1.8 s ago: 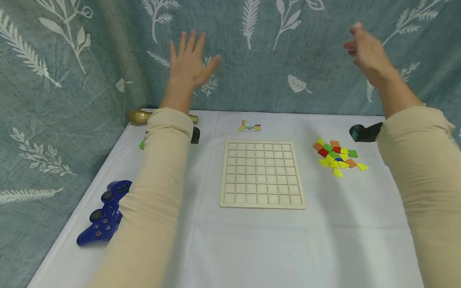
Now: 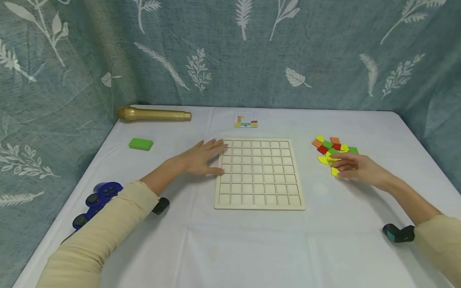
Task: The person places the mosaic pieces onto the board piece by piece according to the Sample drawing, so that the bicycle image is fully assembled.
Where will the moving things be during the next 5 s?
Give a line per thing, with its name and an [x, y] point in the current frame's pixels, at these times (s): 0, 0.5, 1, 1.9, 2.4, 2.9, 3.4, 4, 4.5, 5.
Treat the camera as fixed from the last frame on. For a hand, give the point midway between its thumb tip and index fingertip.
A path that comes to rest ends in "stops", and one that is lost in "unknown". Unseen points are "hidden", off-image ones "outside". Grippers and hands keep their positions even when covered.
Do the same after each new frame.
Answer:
yellow quarter-circle tile: [335, 172] [336, 171] [327, 157] [273, 157] [257, 157] [249, 158] stops
right hand: [321, 165] [319, 168] [311, 158] [263, 156] [247, 156] [238, 157] [238, 155] [251, 148] [292, 138] [333, 138]

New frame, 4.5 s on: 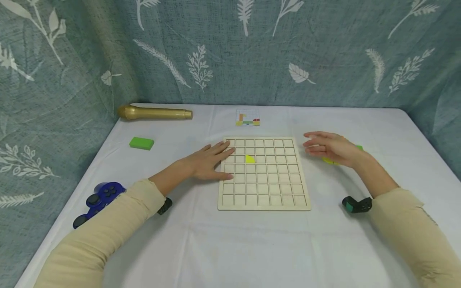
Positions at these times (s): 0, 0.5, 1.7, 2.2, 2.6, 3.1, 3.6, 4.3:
orange square tile: [356, 160] [356, 160] [359, 158] [359, 151] [339, 150] [308, 153] [276, 157] [248, 159]
right hand: [295, 137] [338, 136] [340, 154] [342, 149] [326, 146] [297, 150] [268, 152] [240, 154]

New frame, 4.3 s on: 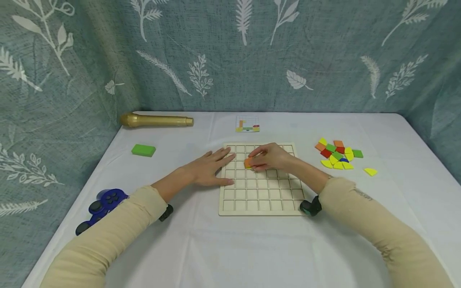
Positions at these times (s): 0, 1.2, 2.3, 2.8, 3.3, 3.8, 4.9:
right hand: [241, 159] [242, 153] [326, 127] [322, 136] [321, 136] [324, 137] [325, 139]

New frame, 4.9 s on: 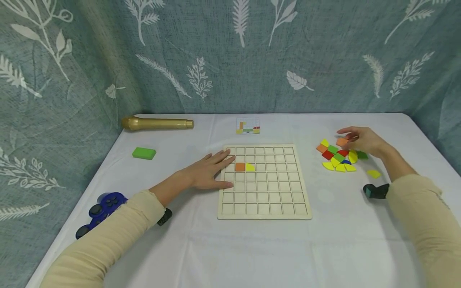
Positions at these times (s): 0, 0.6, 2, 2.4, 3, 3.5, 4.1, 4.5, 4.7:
orange square tile: [342, 142] [337, 136] [267, 170] [252, 173] [242, 176] stops
right hand: [327, 140] [323, 136] [258, 166] [243, 170] [233, 173] [232, 169] [259, 158] [290, 141] [302, 136]

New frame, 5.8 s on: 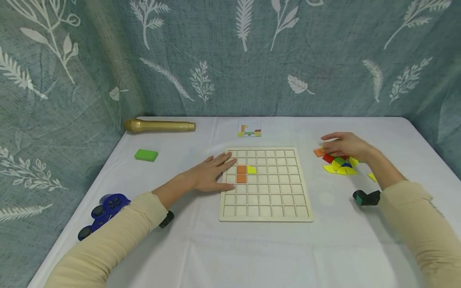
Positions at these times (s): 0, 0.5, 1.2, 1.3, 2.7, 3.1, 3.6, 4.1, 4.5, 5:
orange square tile: [319, 153] [317, 153] [319, 149] [318, 148] [269, 183] [254, 187] [245, 186] stops
right hand: [309, 142] [301, 147] [303, 148] [303, 147] [261, 179] [247, 183] [236, 184] [234, 185] [236, 179] [262, 172]

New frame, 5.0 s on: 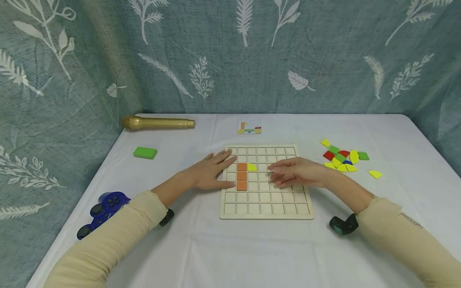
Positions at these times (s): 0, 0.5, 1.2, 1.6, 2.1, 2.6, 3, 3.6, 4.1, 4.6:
yellow quarter-circle tile: [375, 174] [375, 174] [375, 174] [375, 174] [377, 172] [350, 163] [311, 169] [265, 184] [240, 192] [232, 196]
right hand: [262, 169] [301, 151] [348, 152] [355, 164] [356, 167] [334, 162] [298, 168] [256, 180] [230, 189] [223, 192]

